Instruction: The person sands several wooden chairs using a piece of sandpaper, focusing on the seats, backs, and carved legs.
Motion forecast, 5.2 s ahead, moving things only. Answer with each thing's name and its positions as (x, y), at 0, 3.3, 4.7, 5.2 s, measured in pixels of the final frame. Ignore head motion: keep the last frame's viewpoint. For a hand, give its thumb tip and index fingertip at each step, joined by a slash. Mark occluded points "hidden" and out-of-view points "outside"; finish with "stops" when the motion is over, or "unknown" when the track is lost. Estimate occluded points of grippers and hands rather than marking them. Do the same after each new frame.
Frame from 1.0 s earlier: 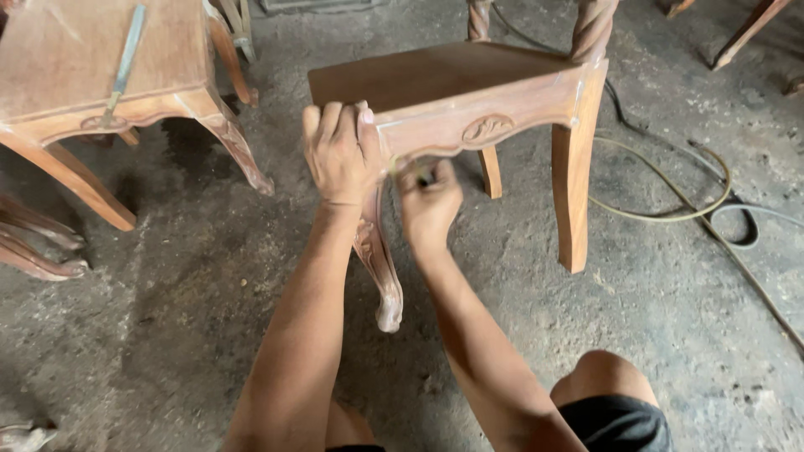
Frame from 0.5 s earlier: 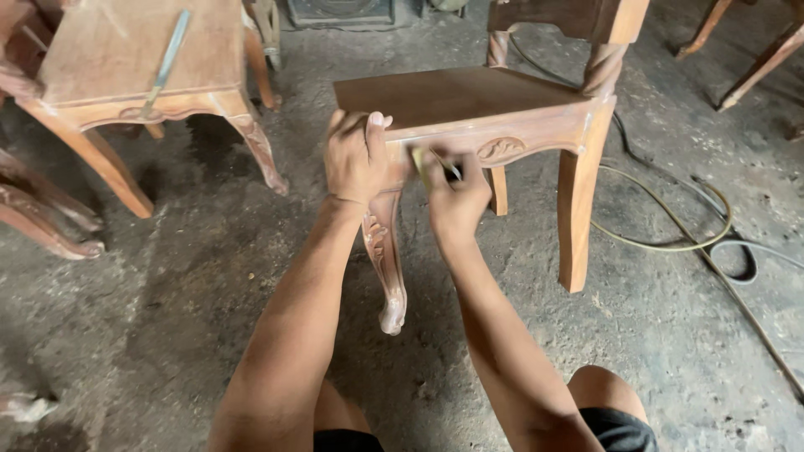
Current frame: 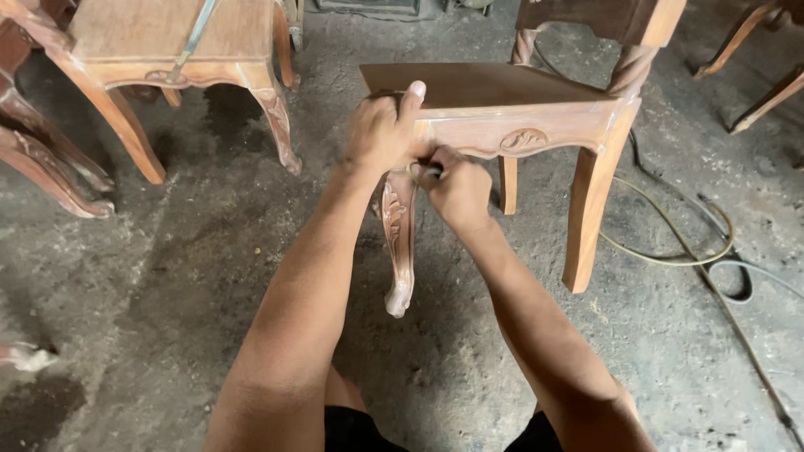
carved wooden chair with twisted back posts: (502, 113) (503, 141) hidden (537, 120)
yellow and black sandpaper piece: (425, 168) (458, 296) (437, 306) (646, 156)
left hand: (420, 85)/(401, 115) (405, 118)/(399, 92) unknown
right hand: (423, 158)/(434, 148) (445, 292)/(447, 289) (434, 294)/(419, 310) (632, 153)/(610, 145)

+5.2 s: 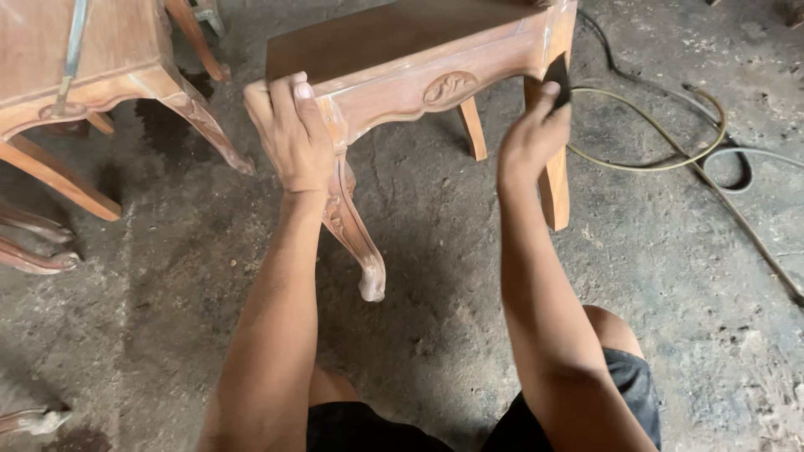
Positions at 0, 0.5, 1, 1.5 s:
carved wooden chair with twisted back posts: (427, 69) (433, 61) (444, 70) (448, 125)
yellow and black sandpaper piece: (558, 80) (411, 135) (557, 61) outside
left hand: (303, 88)/(299, 77) (304, 85)/(300, 73) (323, 112)/(310, 94) (355, 207)/(331, 189)
right hand: (538, 83)/(521, 77) (434, 138)/(415, 167) (538, 80)/(555, 47) (615, 35)/outside

